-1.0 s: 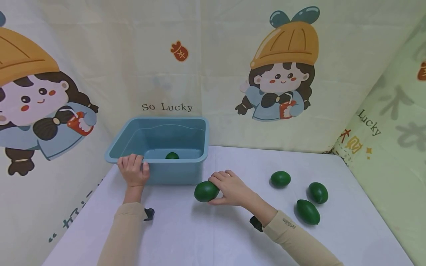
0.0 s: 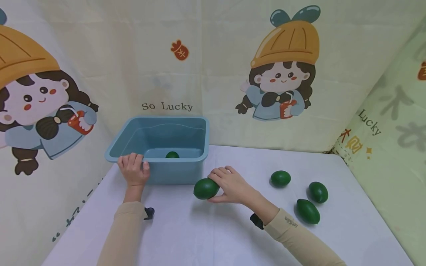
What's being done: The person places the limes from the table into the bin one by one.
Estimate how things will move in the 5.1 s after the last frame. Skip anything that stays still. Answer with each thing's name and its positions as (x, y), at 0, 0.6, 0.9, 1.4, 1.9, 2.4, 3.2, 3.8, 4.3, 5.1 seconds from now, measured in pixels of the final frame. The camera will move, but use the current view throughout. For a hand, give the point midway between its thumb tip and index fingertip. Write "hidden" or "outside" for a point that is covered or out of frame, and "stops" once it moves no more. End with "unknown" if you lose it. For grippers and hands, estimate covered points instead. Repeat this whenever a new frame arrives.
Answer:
green lime: (206, 188) (205, 184) (206, 182) (206, 179) (205, 177) (205, 173) (204, 166) (203, 160) (202, 158) (200, 152)
right hand: (208, 192) (207, 188) (207, 185) (207, 182) (207, 180) (206, 177) (206, 169) (205, 164) (203, 162) (201, 156)

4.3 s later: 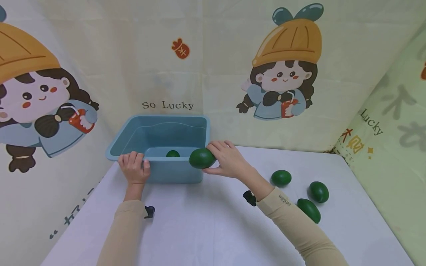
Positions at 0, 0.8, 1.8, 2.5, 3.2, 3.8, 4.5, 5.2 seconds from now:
green lime: (202, 158) (199, 151) (195, 148) (194, 145) (193, 143) (189, 141) (187, 138) (186, 145)
right hand: (204, 162) (202, 157) (198, 151) unknown

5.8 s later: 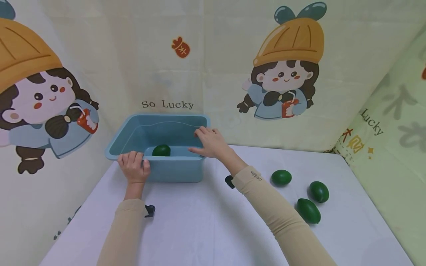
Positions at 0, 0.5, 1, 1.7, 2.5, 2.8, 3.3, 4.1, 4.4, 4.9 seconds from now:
right hand: (191, 144) (194, 142) (202, 144) (212, 149) (222, 156) (226, 157) (233, 161) (243, 167) (249, 170) (255, 174)

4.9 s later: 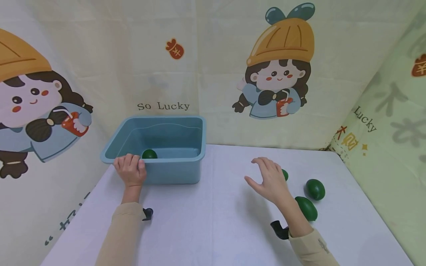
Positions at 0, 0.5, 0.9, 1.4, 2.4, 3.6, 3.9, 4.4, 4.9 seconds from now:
right hand: (250, 172) (261, 178) (267, 181) (277, 185) (291, 196) (304, 209) (306, 211) (309, 213) (311, 214)

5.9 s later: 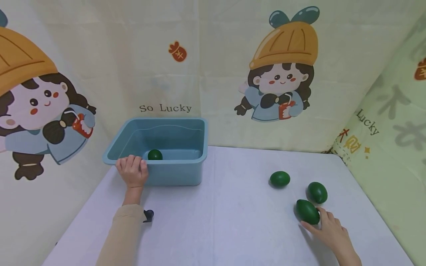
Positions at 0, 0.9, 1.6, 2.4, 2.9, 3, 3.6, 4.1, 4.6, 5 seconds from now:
green lime: (308, 212) (308, 212) (308, 212) (307, 211) (307, 210) (307, 210) (305, 207) (304, 204) (301, 202) (298, 199)
right hand: (314, 217) (312, 216) (311, 216) (311, 215) (311, 214) (310, 214) (309, 212) (308, 210) (305, 207) (303, 204)

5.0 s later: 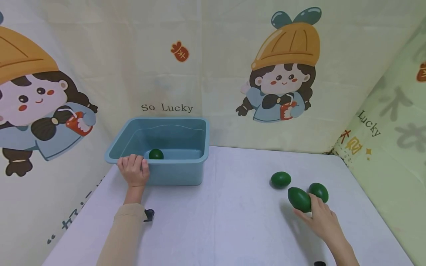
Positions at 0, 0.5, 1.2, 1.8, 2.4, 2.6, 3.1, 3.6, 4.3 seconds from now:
green lime: (300, 199) (295, 195) (290, 191) (284, 187) (276, 181) (274, 179) (268, 175) (260, 171) (251, 163)
right hand: (304, 205) (299, 200) (293, 197) (287, 192) (279, 186) (277, 184) (271, 180) (264, 176) (253, 168)

